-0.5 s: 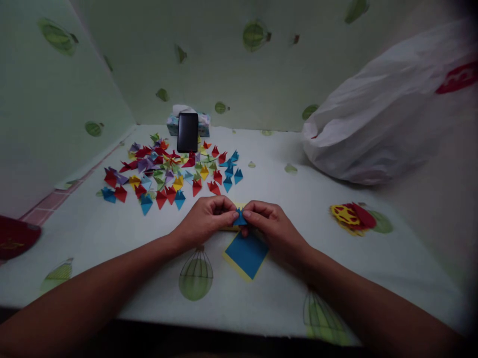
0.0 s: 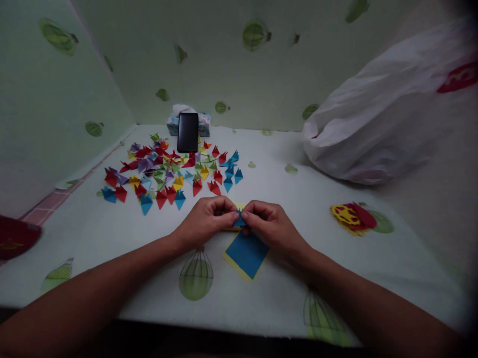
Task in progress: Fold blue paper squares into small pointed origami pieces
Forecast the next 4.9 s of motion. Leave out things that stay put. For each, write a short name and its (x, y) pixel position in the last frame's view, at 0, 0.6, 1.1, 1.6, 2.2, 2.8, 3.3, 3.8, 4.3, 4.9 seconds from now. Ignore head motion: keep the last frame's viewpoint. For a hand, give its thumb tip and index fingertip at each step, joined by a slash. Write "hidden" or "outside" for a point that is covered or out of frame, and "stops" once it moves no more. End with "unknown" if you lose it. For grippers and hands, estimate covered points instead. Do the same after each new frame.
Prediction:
left hand: (241, 217)/(235, 218) (237, 208)/(233, 216) (239, 207)/(235, 217) (244, 216)/(238, 221) (245, 218)/(238, 220) (244, 214)/(239, 214) (240, 213)/(237, 213) (239, 215)/(239, 216) (239, 214)/(239, 219) (244, 217)/(236, 222)
right hand: (240, 214)/(246, 225) (239, 219)/(242, 229) (237, 219)/(244, 231) (246, 210)/(241, 207) (247, 214)/(246, 219) stops

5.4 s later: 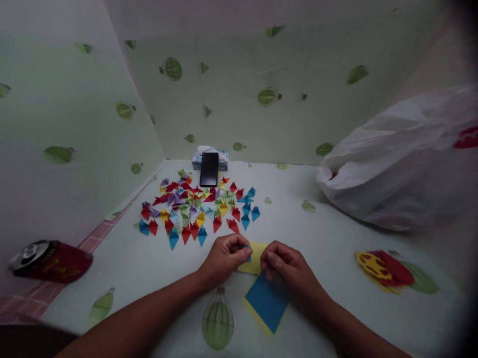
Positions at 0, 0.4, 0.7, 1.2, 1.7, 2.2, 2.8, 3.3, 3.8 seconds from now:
small blue origami piece: (249, 258) (245, 242) (253, 251) (258, 249) (257, 249) (258, 250) (256, 254) (256, 258) (261, 251)
left hand: (256, 250)/(247, 252) (248, 238)/(242, 239) (256, 250)/(250, 247) (258, 254)/(250, 247) (256, 251)/(251, 244) (255, 249)/(252, 243) (256, 252)/(253, 249) (258, 259)/(255, 253) (252, 246)/(251, 243)
right hand: (264, 250)/(266, 264) (267, 247)/(269, 257) (256, 260)/(259, 259) (258, 256)/(264, 264) (260, 257)/(263, 263) (261, 256)/(262, 263) (260, 259)/(260, 267) (260, 258)/(259, 257) (266, 250)/(266, 255)

